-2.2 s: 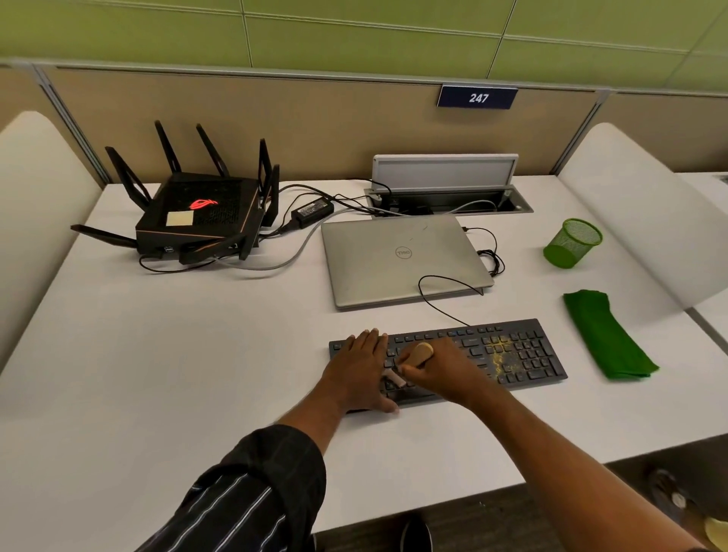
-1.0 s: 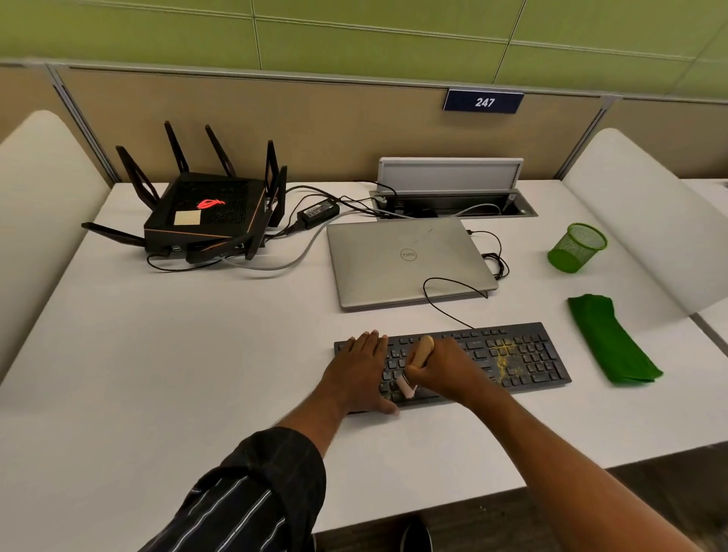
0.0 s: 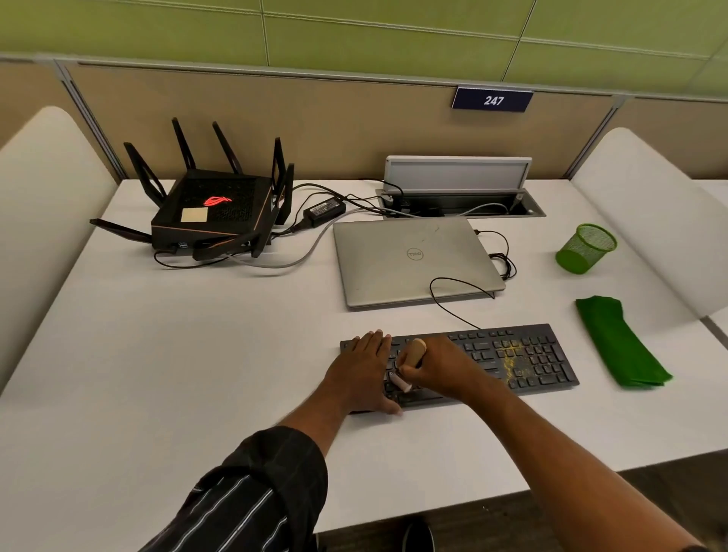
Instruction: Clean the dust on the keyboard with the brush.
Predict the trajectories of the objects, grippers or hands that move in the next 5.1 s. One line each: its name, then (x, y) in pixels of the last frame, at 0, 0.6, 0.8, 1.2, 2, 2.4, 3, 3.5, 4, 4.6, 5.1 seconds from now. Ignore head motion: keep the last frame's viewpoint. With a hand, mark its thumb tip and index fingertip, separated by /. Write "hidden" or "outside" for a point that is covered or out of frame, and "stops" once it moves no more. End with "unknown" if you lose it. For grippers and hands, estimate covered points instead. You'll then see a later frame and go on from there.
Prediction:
small wooden-handled brush: (409, 364) (399, 366) (399, 371) (395, 374) (397, 372) (391, 359) (384, 364) (382, 370) (364, 369) (359, 373) (370, 374)
left hand: (403, 408)/(388, 330) (397, 407)/(380, 328) (397, 406)/(379, 328) (395, 408)/(378, 329) (392, 406)/(375, 329) (386, 409)/(370, 329) (380, 410)/(365, 330) (373, 412)/(361, 331) (367, 413)/(357, 332) (358, 416)/(355, 328) (361, 416)/(356, 329)
right hand: (406, 369)/(405, 377) (394, 371)/(394, 379) (394, 377)/(394, 380) (390, 380)/(392, 382) (391, 378)/(394, 378) (383, 363)/(382, 365) (375, 370)/(376, 374) (375, 376)/(377, 379) (357, 377)/(357, 373) (352, 385)/(348, 381) (363, 384)/(362, 381)

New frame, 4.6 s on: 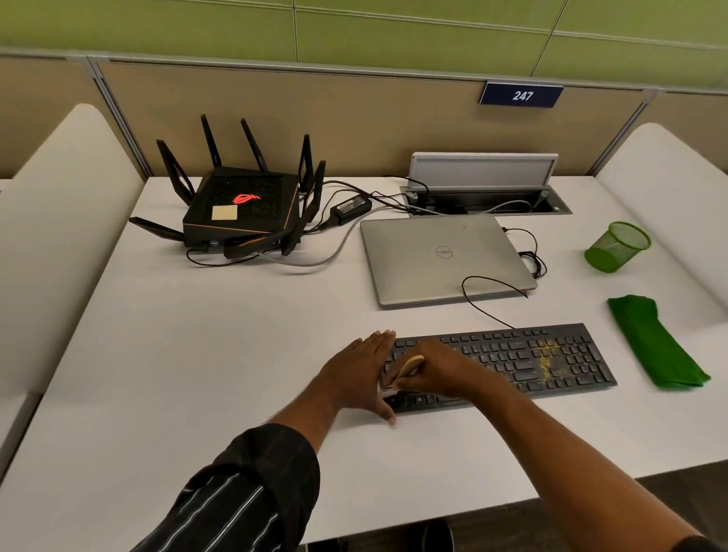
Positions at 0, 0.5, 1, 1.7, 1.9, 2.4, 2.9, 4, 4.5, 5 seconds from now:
small wooden-handled brush: (402, 372) (411, 373) (429, 368) (465, 362) (466, 365) (491, 364) (528, 362) (567, 370) (570, 374) (556, 378)
left hand: (399, 415)/(392, 327) (402, 416)/(393, 328) (411, 416)/(399, 328) (441, 409)/(427, 325) (453, 409)/(436, 326) (485, 407)/(461, 325) (515, 404)/(483, 325) (534, 399)/(502, 326) (531, 399)/(500, 326) (524, 397)/(490, 324)
right hand: (395, 384)/(390, 380) (406, 383)/(403, 380) (425, 377)/(425, 374) (458, 367)/(466, 361) (462, 371)/(466, 367) (491, 371)/(488, 368) (528, 373)/(523, 368) (561, 382)/(571, 381) (561, 383)/(570, 386) (545, 386)/(551, 389)

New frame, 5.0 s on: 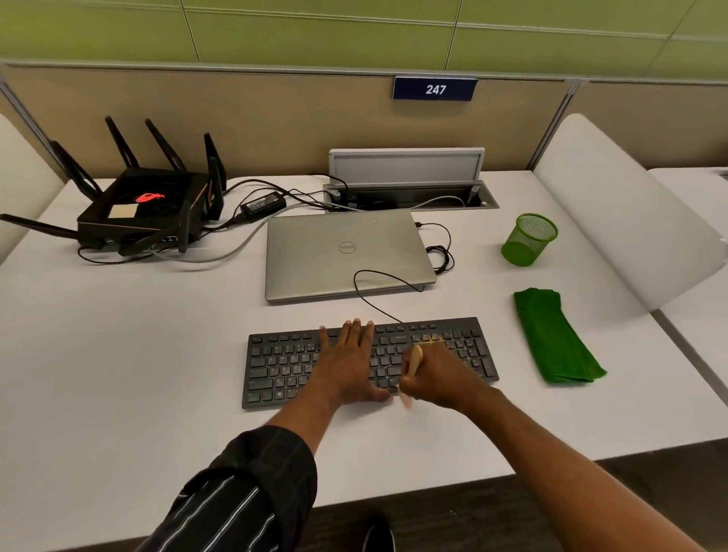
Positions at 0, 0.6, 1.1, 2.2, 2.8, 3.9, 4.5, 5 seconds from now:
small wooden-handled brush: (412, 371) (398, 358) (397, 362) (377, 356) (374, 369) (335, 371) (302, 368) (299, 364)
left hand: (393, 392)/(369, 318) (380, 394)/(357, 320) (379, 394)/(358, 321) (372, 396)/(352, 322) (361, 397)/(341, 324) (292, 407)/(288, 327) (279, 408)/(282, 328) (273, 409)/(274, 330)
right hand: (400, 380)/(405, 383) (389, 361)/(392, 368) (388, 367)/(391, 374) (368, 361)/(372, 365) (365, 378)/(373, 382) (325, 377)/(327, 380) (294, 373)/(292, 368) (286, 366)/(288, 365)

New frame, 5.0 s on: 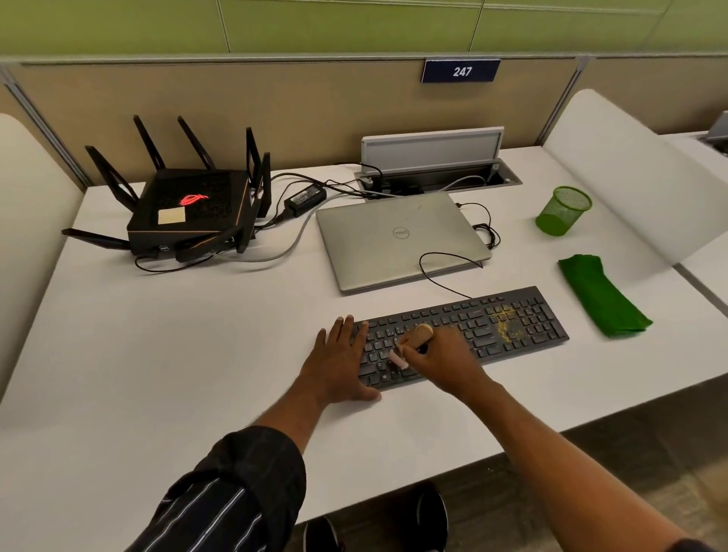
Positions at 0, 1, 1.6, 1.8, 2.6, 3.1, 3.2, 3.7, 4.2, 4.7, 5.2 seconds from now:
small wooden-handled brush: (411, 345) (450, 351) (477, 341) (429, 345) (405, 366) (390, 365) (391, 368) (371, 371) (470, 358) (546, 319) (533, 294)
left hand: (381, 391)/(364, 318) (386, 390)/(367, 317) (387, 391)/(368, 315) (384, 393)/(366, 317) (374, 393)/(356, 319) (370, 396)/(352, 320) (370, 395)/(352, 321) (366, 399)/(349, 320) (412, 388)/(394, 313) (480, 370)/(458, 301) (493, 362)/(467, 295)
right hand: (400, 349)/(398, 348) (442, 358)/(440, 361) (471, 346)/(473, 351) (420, 348)/(418, 350) (393, 370)/(398, 373) (380, 367)/(384, 370) (379, 373)/(387, 377) (362, 375)/(361, 377) (455, 364)/(464, 367) (537, 325)/(531, 317) (530, 299)/(524, 302)

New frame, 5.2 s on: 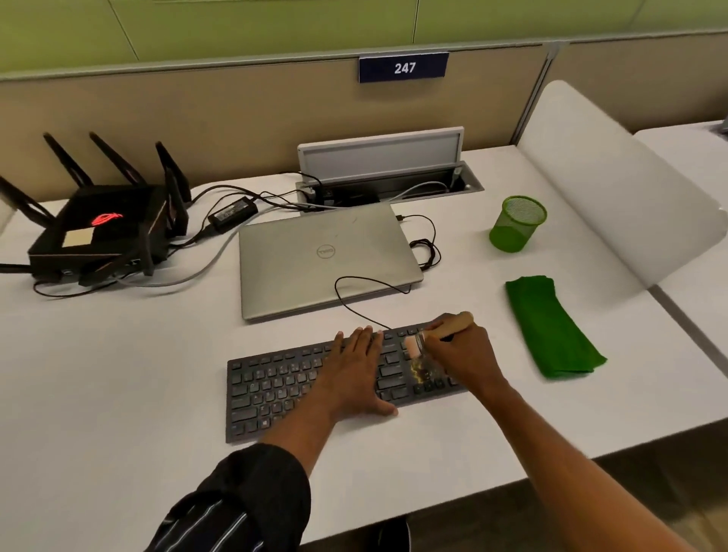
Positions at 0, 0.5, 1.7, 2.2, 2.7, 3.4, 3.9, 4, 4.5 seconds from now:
small wooden-handled brush: (438, 332) (413, 340) (416, 330) (420, 318) (422, 322) (420, 321) (422, 330) (421, 332) (429, 335)
right hand: (434, 339)/(428, 341) (397, 346)/(405, 349) (416, 336)/(406, 339) (416, 318)/(416, 332) (419, 327)/(416, 331) (416, 324)/(415, 331) (422, 334)/(418, 342) (416, 337)/(413, 340) (427, 341)/(422, 345)

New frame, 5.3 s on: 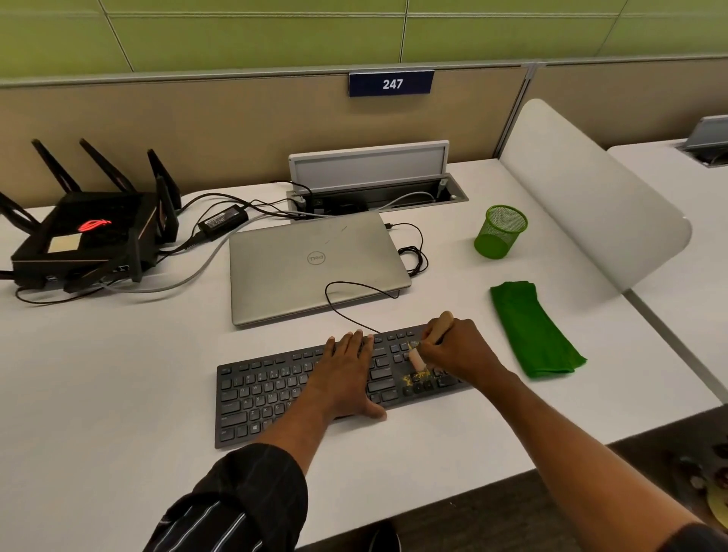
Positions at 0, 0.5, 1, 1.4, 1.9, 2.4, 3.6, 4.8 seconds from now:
small wooden-handled brush: (430, 339) (435, 323) (421, 331) (422, 333) (420, 326) (415, 344) (420, 338) (434, 323)
right hand: (428, 347)/(423, 348) (431, 326)/(428, 327) (422, 334)/(422, 342) (420, 339)/(421, 346) (412, 330)/(410, 334) (411, 350)/(404, 351) (414, 346)/(411, 347) (435, 325)/(436, 335)

